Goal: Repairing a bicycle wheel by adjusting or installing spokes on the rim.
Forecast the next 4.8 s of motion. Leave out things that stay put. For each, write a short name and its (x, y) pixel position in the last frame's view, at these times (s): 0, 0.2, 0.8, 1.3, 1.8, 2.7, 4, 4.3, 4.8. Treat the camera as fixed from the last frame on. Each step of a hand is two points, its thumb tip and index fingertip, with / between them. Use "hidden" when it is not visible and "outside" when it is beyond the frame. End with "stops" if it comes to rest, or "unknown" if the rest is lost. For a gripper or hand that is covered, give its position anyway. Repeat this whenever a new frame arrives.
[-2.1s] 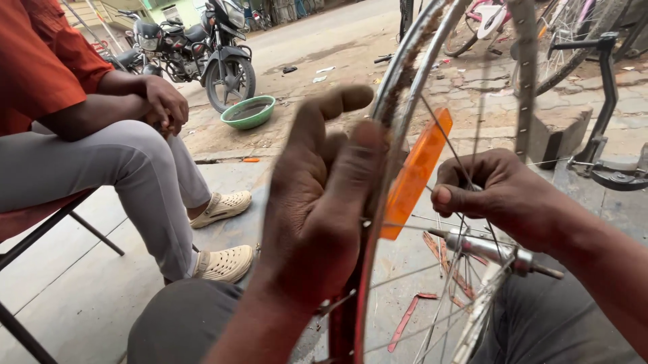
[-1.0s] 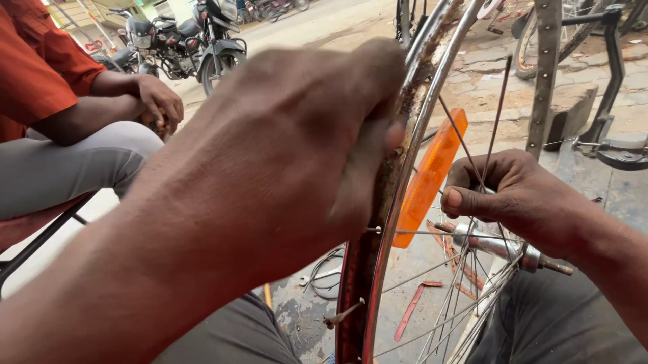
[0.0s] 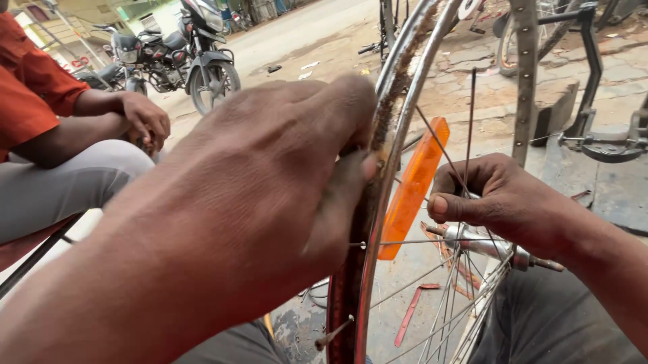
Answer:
spoked bicycle wheel with orange reflector: (440, 222) (437, 221) (437, 223) (436, 219) (435, 221) (435, 220) (392, 210) (394, 202) (424, 180)
round metal spoke wrench: hidden hidden hidden hidden hidden hidden (514, 295) (526, 210) hidden
left hand: (388, 153)/(338, 143) (389, 148)/(325, 168) (384, 145)/(330, 161) (379, 138)/(328, 166) (373, 143)/(332, 135) (363, 137)/(320, 162) (304, 106)/(329, 119) (361, 16)/(393, 33) (422, 28)/(436, 53)
right hand: (434, 204)/(435, 214) (436, 205)/(440, 215) (435, 205)/(433, 211) (433, 199)/(430, 204) (433, 201)/(430, 206) (434, 202)/(436, 209) (498, 307)/(494, 289) (492, 200)/(488, 210) (410, 121)/(422, 165)

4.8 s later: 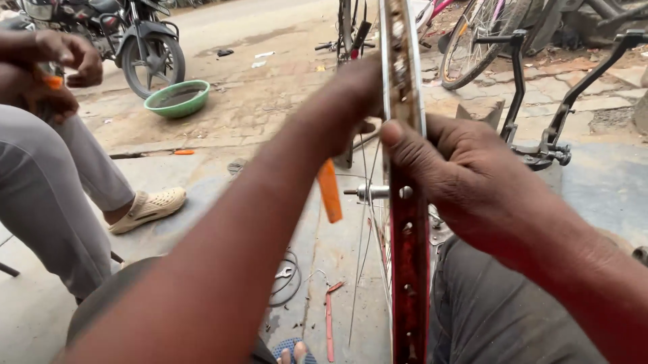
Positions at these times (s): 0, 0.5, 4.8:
spoked bicycle wheel with orange reflector: (397, 192) (390, 210) (318, 247)
left hand: (396, 54)/(406, 77) (353, 54)/(372, 47) (270, 84)/(314, 73)
right hand: (393, 136)/(398, 177) (411, 159)/(430, 207) unknown

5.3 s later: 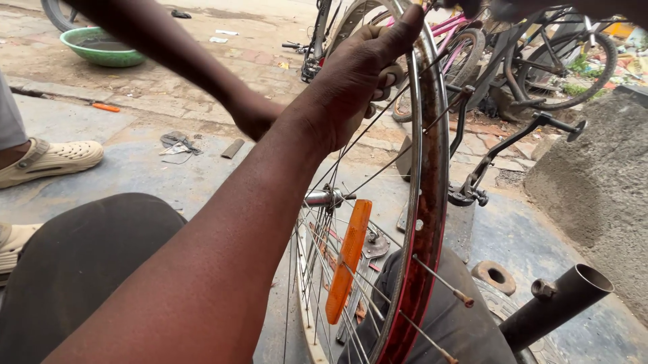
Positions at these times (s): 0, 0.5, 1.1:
spoked bicycle wheel with orange reflector: (364, 199) (370, 195) (391, 189)
left hand: (421, 23)/(411, 41) (421, 8)/(408, 51) (397, 176)/(370, 203)

